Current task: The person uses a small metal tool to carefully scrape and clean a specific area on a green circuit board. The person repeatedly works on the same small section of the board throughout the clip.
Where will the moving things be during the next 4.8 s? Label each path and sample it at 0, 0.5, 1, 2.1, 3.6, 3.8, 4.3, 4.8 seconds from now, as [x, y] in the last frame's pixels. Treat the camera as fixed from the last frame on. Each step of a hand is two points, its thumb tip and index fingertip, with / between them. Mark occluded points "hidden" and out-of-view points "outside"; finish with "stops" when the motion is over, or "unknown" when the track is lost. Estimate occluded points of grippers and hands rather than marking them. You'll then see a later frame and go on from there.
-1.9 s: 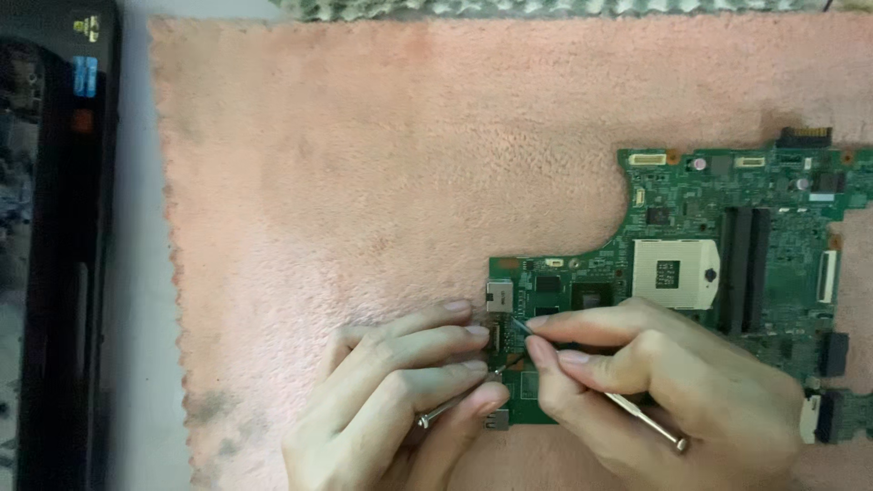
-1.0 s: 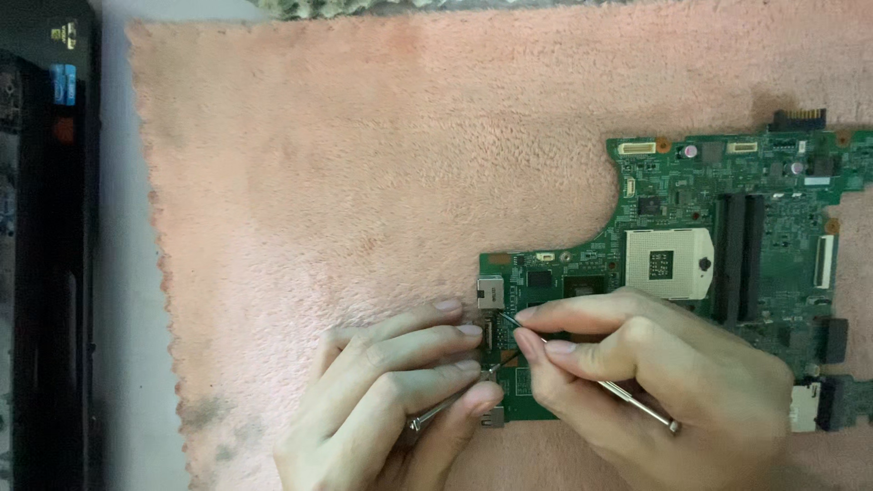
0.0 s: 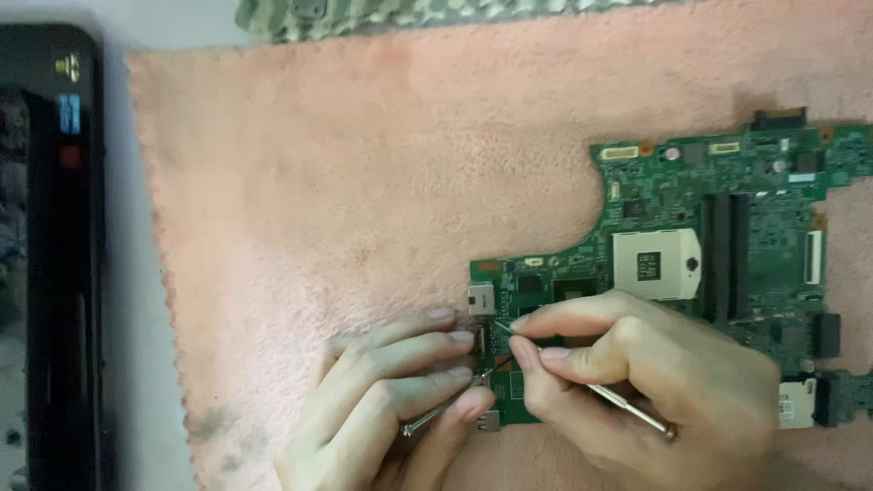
silver precision screwdriver: [588, 382] [595, 383] [596, 384] [593, 378] [500, 209] [498, 222] [506, 221] [510, 223]
silver precision screwdriver: [454, 397] [459, 396] [456, 406] [487, 411] stops
left hand: [484, 388]/[468, 380] [486, 390]/[473, 375] [489, 398]/[469, 388] [506, 379]/[494, 393] [514, 379]/[492, 389] [519, 384]/[495, 389] [509, 386]/[484, 411] [508, 393]/[479, 417]
right hand: [515, 348]/[552, 369] [522, 344]/[570, 376] [526, 344]/[585, 383] [524, 340]/[572, 378] [502, 235]/[446, 131] [485, 258]/[459, 180] [494, 248]/[479, 185] [491, 258]/[486, 195]

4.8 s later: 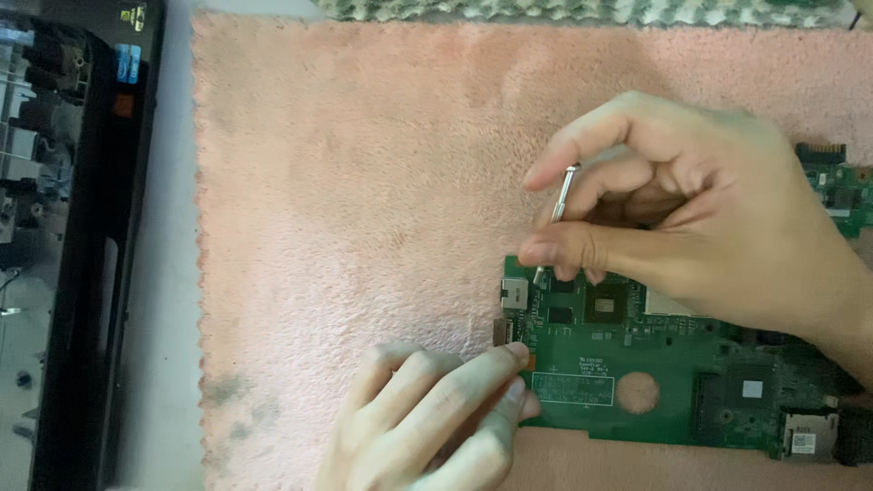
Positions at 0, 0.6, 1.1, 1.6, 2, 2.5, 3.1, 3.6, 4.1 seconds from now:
silver precision screwdriver: [555, 221] [554, 226] [556, 231] [554, 218] [558, 223] [557, 223] [558, 226] [556, 248] [568, 228]
left hand: [535, 387]/[505, 407] [536, 388]/[513, 402] [540, 389]/[512, 394] [543, 389]/[517, 402] [540, 387]/[517, 398] [540, 389]/[517, 393] [533, 388]/[513, 393] [535, 380]/[511, 409] [540, 379]/[515, 397]
right hand: [532, 253]/[535, 191] [526, 257]/[540, 205] [527, 261]/[540, 210] [527, 248]/[522, 183] [527, 253]/[534, 201] [523, 255]/[533, 200] [520, 254]/[531, 203] [519, 277]/[529, 223] [532, 245]/[542, 195]

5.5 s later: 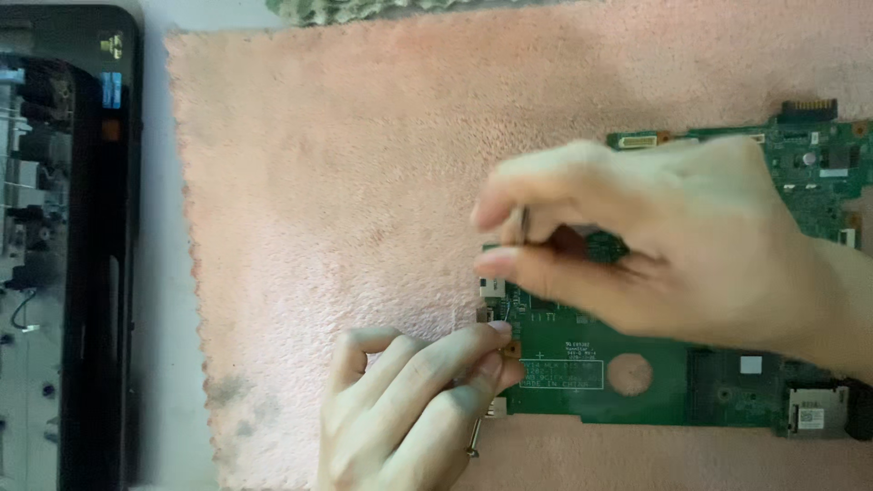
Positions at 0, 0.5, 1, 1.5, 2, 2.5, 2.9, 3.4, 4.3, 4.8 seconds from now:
silver precision screwdriver: [522, 235] [590, 160] [574, 307] [577, 311] [577, 317] [585, 316] [584, 315] [586, 317] stops
silver precision screwdriver: [490, 381] [486, 396] [485, 378] [484, 384] [491, 384] [491, 384] [491, 383] [492, 383] [462, 362] [453, 333]
left hand: [515, 366]/[495, 367] [516, 371]/[499, 382] [503, 369]/[501, 370] [503, 383]/[494, 380] [511, 388]/[490, 387] [504, 391]/[497, 383] [510, 389]/[498, 381] [509, 387]/[504, 378] [496, 355]/[480, 359] [482, 332]/[481, 323]
right hand: [486, 264]/[484, 201] [661, 159]/[692, 145] [577, 314]/[540, 294] [560, 304]/[543, 296] [560, 305]/[539, 305] [563, 306]/[551, 303] [562, 307]/[549, 304] [560, 308]/[551, 307] [570, 306]/[560, 307] [572, 307]/[559, 306]

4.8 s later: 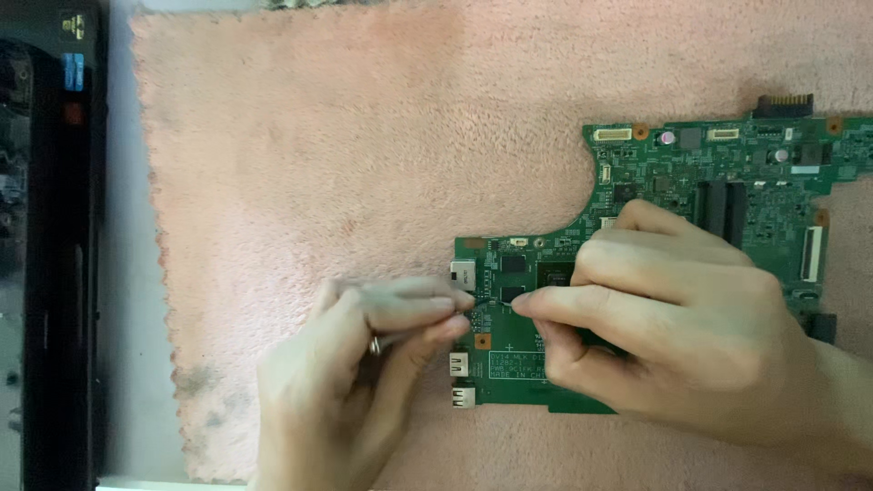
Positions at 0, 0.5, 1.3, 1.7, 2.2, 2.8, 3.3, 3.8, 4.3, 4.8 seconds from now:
silver precision screwdriver: [559, 312] [560, 311] [558, 311] [595, 308] [709, 199] [583, 357] [573, 356] [573, 355] [583, 345] [580, 340]
silver precision screwdriver: [420, 325] [422, 318] [425, 323] [425, 317] [414, 333] [415, 346] stops
left hand: [449, 324]/[448, 315] [448, 322]/[450, 310] [452, 319]/[454, 316] [445, 322]/[448, 312] [439, 331]/[434, 329] [431, 349]/[425, 343] [439, 342]/[423, 344] stops
right hand: [539, 300]/[527, 299] [542, 302]/[528, 300] [531, 295]/[530, 302] [557, 292]/[543, 300] [676, 216]/[611, 231] [526, 351]/[555, 350] [527, 349]/[555, 353] [524, 344]/[561, 352] [524, 335]/[549, 344] [520, 330]/[555, 339]

